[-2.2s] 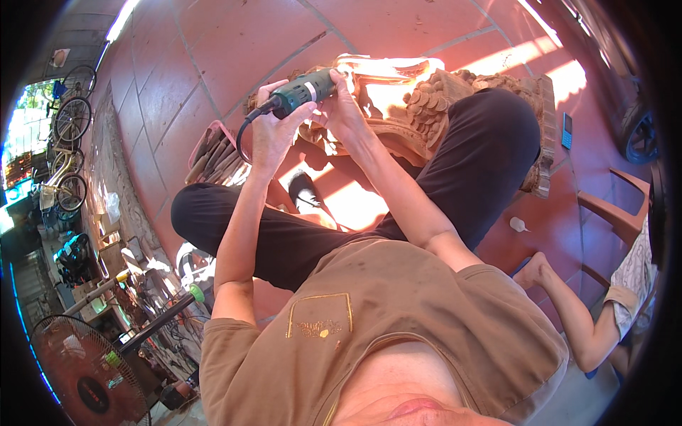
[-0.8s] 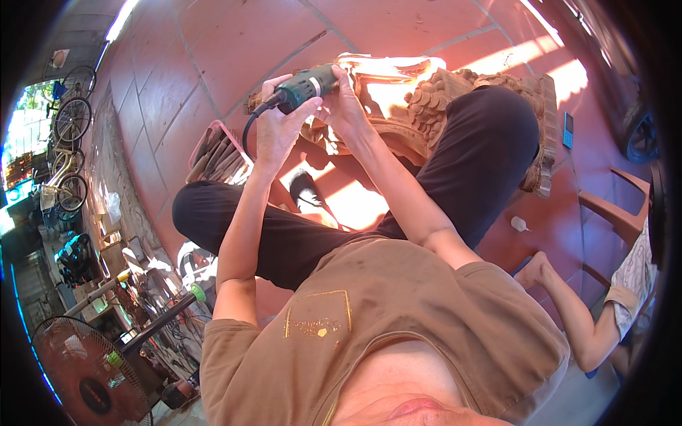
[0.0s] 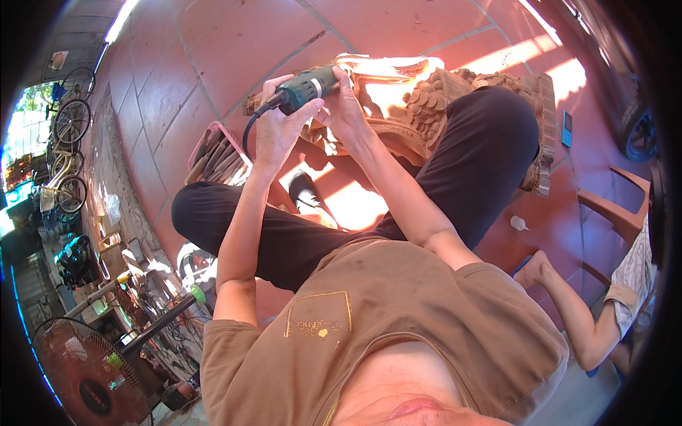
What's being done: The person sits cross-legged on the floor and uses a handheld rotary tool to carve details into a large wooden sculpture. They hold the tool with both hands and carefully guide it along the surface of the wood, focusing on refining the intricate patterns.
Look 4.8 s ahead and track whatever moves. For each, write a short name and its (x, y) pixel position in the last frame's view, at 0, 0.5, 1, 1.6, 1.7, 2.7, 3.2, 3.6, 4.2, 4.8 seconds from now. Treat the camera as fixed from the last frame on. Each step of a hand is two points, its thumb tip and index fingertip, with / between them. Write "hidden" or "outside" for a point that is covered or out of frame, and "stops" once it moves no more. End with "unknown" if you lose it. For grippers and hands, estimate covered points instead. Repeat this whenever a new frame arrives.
green corded rotary tool: (311, 87) (304, 90) (304, 87) (292, 95) (291, 95) (292, 95) (293, 93) (292, 95) (293, 94) (297, 91)
left hand: (320, 101)/(295, 81) (310, 101)/(288, 82) (310, 99)/(288, 80) (291, 101)/(275, 85) (288, 101)/(273, 86) (290, 103)/(273, 86) (293, 104)/(275, 85) (292, 104)/(273, 86) (294, 103)/(276, 85) (299, 102)/(279, 83)
right hand: (337, 66)/(317, 75) (335, 71)/(313, 79) (332, 68)/(312, 77) (325, 75)/(306, 84) (325, 76)/(306, 86) (324, 73)/(307, 83) (324, 72)/(307, 83) stops

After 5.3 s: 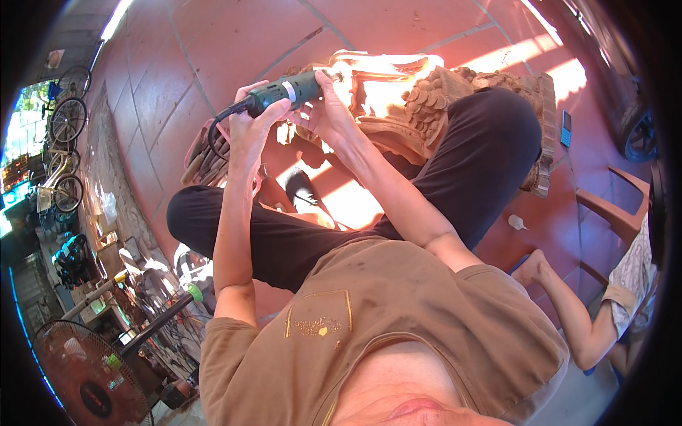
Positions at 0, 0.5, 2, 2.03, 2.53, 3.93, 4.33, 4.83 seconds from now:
green corded rotary tool: (287, 93) (296, 87) (303, 90) (302, 89) (295, 90) (294, 97) stops
left hand: (287, 102)/(268, 83) (300, 100)/(278, 82) (311, 104)/(284, 82) (311, 104)/(283, 81) (302, 101)/(277, 80) (301, 106)/(277, 90) stops

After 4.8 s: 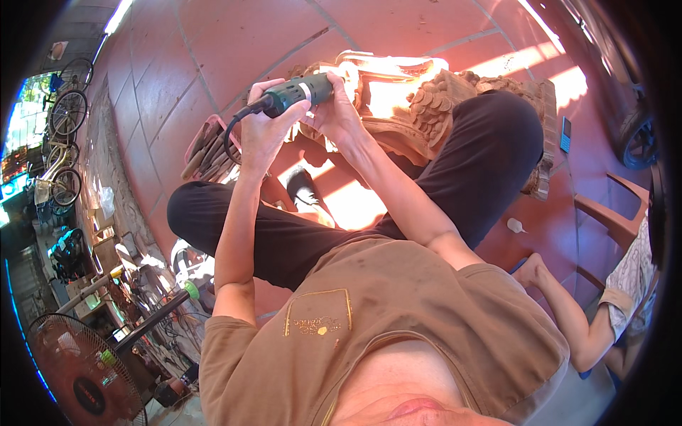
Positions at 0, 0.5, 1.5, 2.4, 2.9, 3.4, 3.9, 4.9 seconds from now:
left hand: (307, 103)/(285, 84) (307, 105)/(286, 88) (301, 100)/(282, 80) (309, 97)/(285, 77) (302, 98)/(280, 77) (306, 97)/(284, 76) (302, 98)/(280, 77) (286, 101)/(276, 90)
right hand: (331, 70)/(313, 80) (333, 76)/(314, 85) (332, 67)/(313, 78) (334, 60)/(315, 72) (330, 66)/(313, 73) (332, 61)/(315, 73) (330, 62)/(312, 74) (314, 74)/(309, 81)

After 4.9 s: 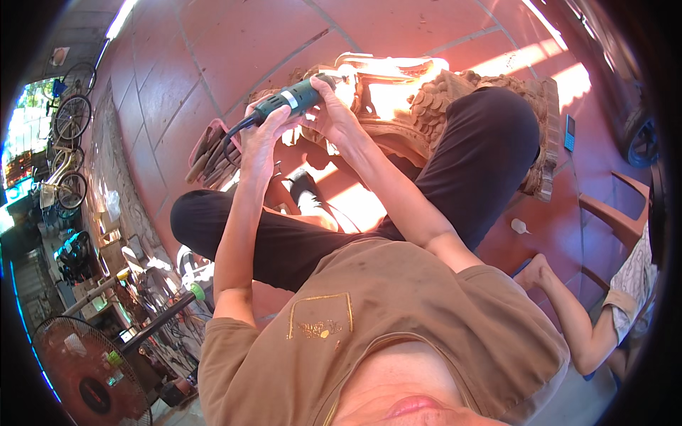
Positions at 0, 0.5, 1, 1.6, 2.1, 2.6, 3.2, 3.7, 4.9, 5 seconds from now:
green corded rotary tool: (292, 100) (285, 101) (286, 103) (288, 97) (286, 100) (293, 95) (292, 96) (307, 90) (290, 98) (290, 98)
left hand: (284, 108)/(274, 96) (271, 106)/(275, 101) (270, 108)/(277, 106) (276, 102)/(280, 99) (272, 105)/(276, 100) (290, 101)/(277, 92) (287, 101)/(276, 91) (314, 99)/(292, 83) (290, 108)/(273, 92) (290, 107)/(273, 91)
right hand: (312, 78)/(307, 86) (305, 83)/(303, 88) (305, 87)/(305, 93) (308, 80)/(305, 88) (309, 85)/(303, 92) (319, 72)/(305, 79) (318, 73)/(306, 81) (334, 69)/(316, 77) (318, 72)/(300, 84) (317, 72)/(299, 84)

